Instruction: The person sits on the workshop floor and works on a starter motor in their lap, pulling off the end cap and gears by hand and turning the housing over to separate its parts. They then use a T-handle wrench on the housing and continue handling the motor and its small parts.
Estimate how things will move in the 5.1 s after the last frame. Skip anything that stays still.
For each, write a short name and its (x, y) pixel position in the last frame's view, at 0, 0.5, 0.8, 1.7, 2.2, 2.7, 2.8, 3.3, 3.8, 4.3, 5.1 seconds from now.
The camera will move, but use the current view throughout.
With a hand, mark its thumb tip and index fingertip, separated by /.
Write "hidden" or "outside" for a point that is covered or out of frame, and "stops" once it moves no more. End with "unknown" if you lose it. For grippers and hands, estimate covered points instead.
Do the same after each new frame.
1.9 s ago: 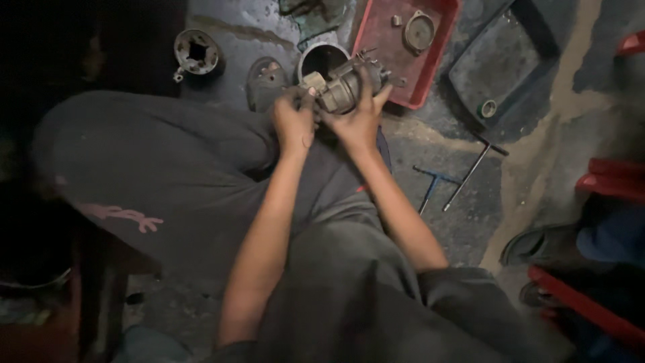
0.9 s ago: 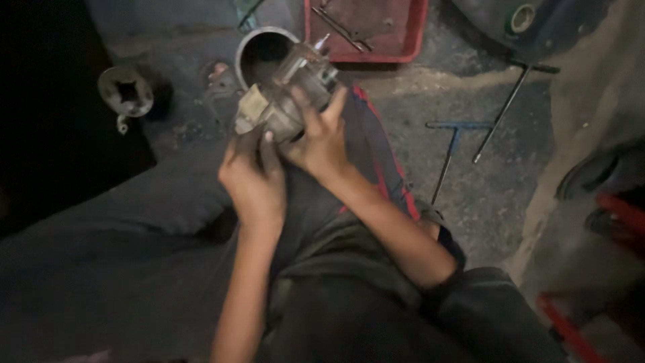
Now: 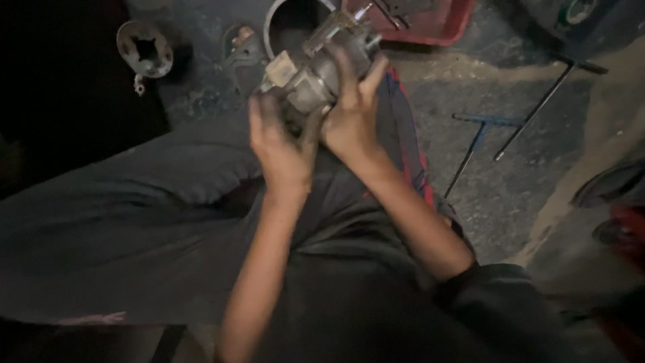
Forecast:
grey metal starter motor: (322, 69) (328, 64) (329, 63) (327, 62) (323, 62) (326, 58) (326, 56) (327, 58) (328, 54) (321, 43) (313, 2)
left hand: (322, 109)/(286, 90) (326, 106)/(293, 82) (327, 107)/(294, 85) (320, 103)/(283, 74) (313, 102)/(282, 72) (293, 105)/(285, 71) (290, 104)/(283, 74) (286, 91)/(284, 75) (281, 83)/(281, 72) (274, 53)/(275, 34) (276, 9)/(277, 5)
right hand: (328, 96)/(333, 47) (331, 87)/(345, 38) (326, 101)/(343, 42) (338, 61)/(368, 25) (334, 63)/(384, 19) (288, 107)/(378, 23) (290, 99)/(376, 22) (298, 90)/(375, 19) (299, 83)/(372, 15) (292, 72)/outside (292, 37)/outside

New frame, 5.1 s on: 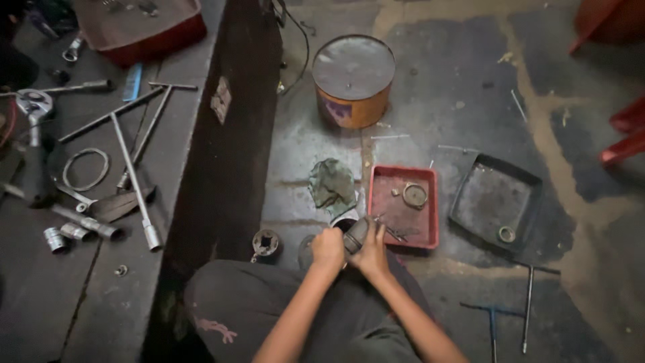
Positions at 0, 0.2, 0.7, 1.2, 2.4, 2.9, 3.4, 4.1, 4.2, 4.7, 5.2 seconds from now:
left hand: (334, 240)/(334, 239) (337, 239)/(337, 237) (337, 236)/(337, 234) (339, 246)/(338, 237) (349, 242)/(340, 234) (358, 243)/(350, 240) (357, 245)/(352, 244) (357, 248)/(353, 246) (357, 248)/(354, 246) (356, 249)/(350, 246) (354, 253)/(349, 248)

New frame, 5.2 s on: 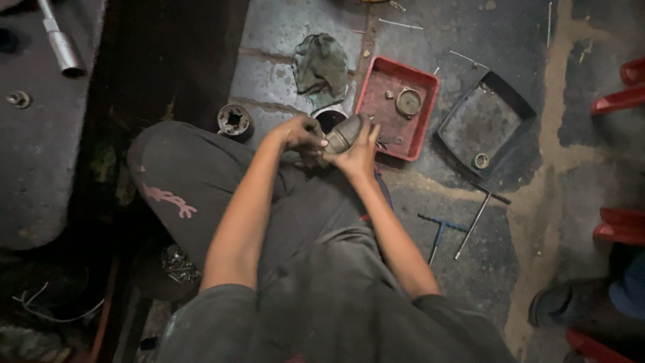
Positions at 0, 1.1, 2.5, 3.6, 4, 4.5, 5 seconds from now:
grey metal starter motor: (342, 135) (340, 136) (336, 135) (336, 133) (332, 137) (330, 130) (329, 127)
left hand: (331, 146)/(326, 141) (330, 141)/(324, 139) (313, 134)/(313, 143) (314, 135)/(305, 135) (307, 134)/(304, 136) (312, 129)/(304, 128) (307, 126)/(305, 121)
right hand: (320, 152)/(365, 108) (316, 150)/(363, 110) (318, 149)/(361, 110) (314, 147)/(359, 109) (313, 148)/(355, 109) (312, 141)/(352, 106) (310, 138)/(352, 103)

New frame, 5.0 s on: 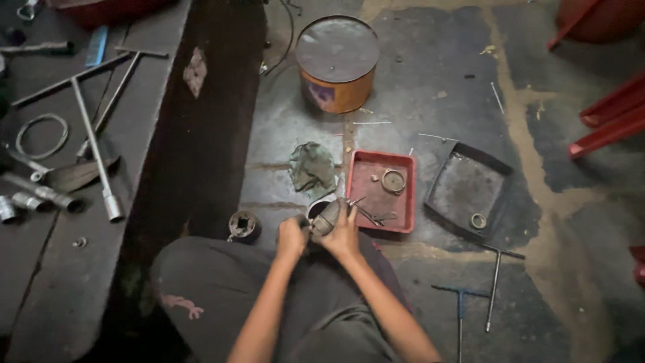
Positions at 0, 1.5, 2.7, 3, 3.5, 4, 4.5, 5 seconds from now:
left hand: (307, 221)/(306, 216) (309, 225)/(308, 221) (314, 228)/(312, 221) (313, 229)/(312, 223) (314, 234)/(313, 224) (313, 234)/(314, 225) (305, 232)/(307, 227) (312, 228)/(311, 221)
right hand: (310, 231)/(342, 195) (314, 237)/(344, 198) (319, 237)/(352, 200) (318, 240)/(352, 200) (319, 241)/(351, 201) (318, 241)/(349, 201) (317, 239)/(349, 200) (315, 235)/(345, 198)

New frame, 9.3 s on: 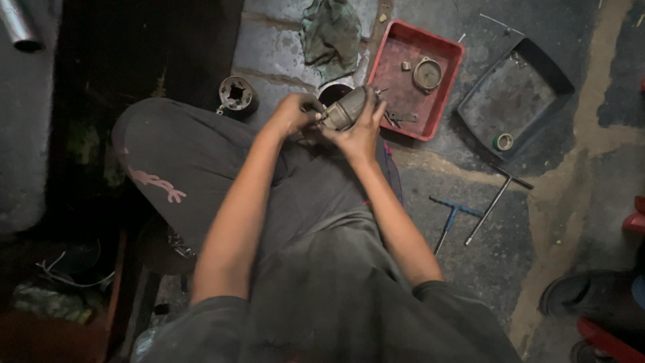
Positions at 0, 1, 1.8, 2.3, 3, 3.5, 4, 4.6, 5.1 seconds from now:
left hand: (321, 117)/(323, 110) (322, 121)/(323, 111) (320, 123)/(321, 121) (320, 124)/(324, 123) (320, 123)/(319, 121) (322, 125)/(319, 124) stops

